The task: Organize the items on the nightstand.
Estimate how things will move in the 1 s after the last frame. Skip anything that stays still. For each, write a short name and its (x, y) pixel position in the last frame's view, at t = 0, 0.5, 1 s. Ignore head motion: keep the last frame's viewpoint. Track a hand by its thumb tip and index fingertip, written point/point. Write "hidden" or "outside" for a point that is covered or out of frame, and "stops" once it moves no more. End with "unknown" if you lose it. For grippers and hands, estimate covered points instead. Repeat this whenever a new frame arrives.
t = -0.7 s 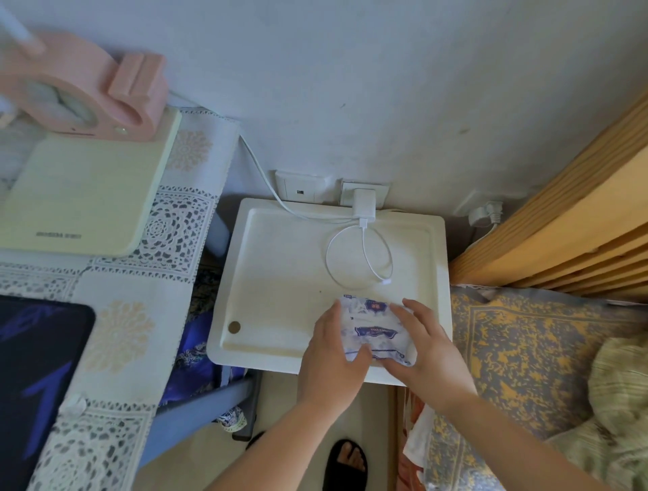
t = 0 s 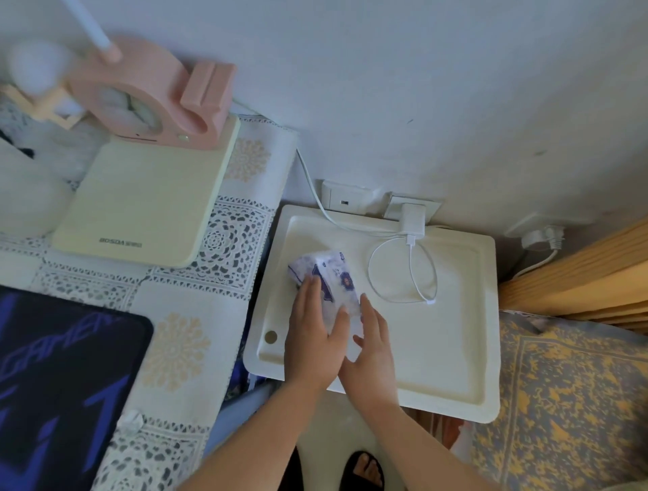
white and blue tissue pack: (328, 294) (327, 277) (312, 253)
left hand: (344, 303)/(316, 269) (346, 284)/(342, 259) (330, 252)/(327, 231)
right hand: (332, 342)/(362, 293) (392, 353)/(401, 323) (395, 349)/(404, 328)

